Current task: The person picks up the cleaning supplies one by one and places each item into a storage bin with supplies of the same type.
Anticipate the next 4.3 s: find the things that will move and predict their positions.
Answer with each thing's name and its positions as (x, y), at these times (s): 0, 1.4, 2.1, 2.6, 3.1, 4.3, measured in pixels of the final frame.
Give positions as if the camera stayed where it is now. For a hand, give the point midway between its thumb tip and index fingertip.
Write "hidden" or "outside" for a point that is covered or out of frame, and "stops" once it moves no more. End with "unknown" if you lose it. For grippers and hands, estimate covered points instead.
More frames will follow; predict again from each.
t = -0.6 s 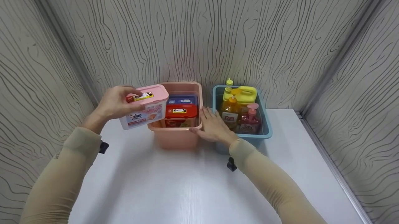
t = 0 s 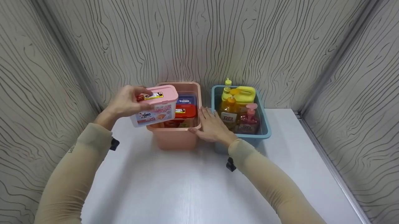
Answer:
pink-lidded detergent box: (155, 105) (174, 114) (174, 116) (177, 117) (179, 120) (179, 124)
left hand: (159, 106) (176, 117) (177, 120) (177, 121) (180, 125) (181, 123)

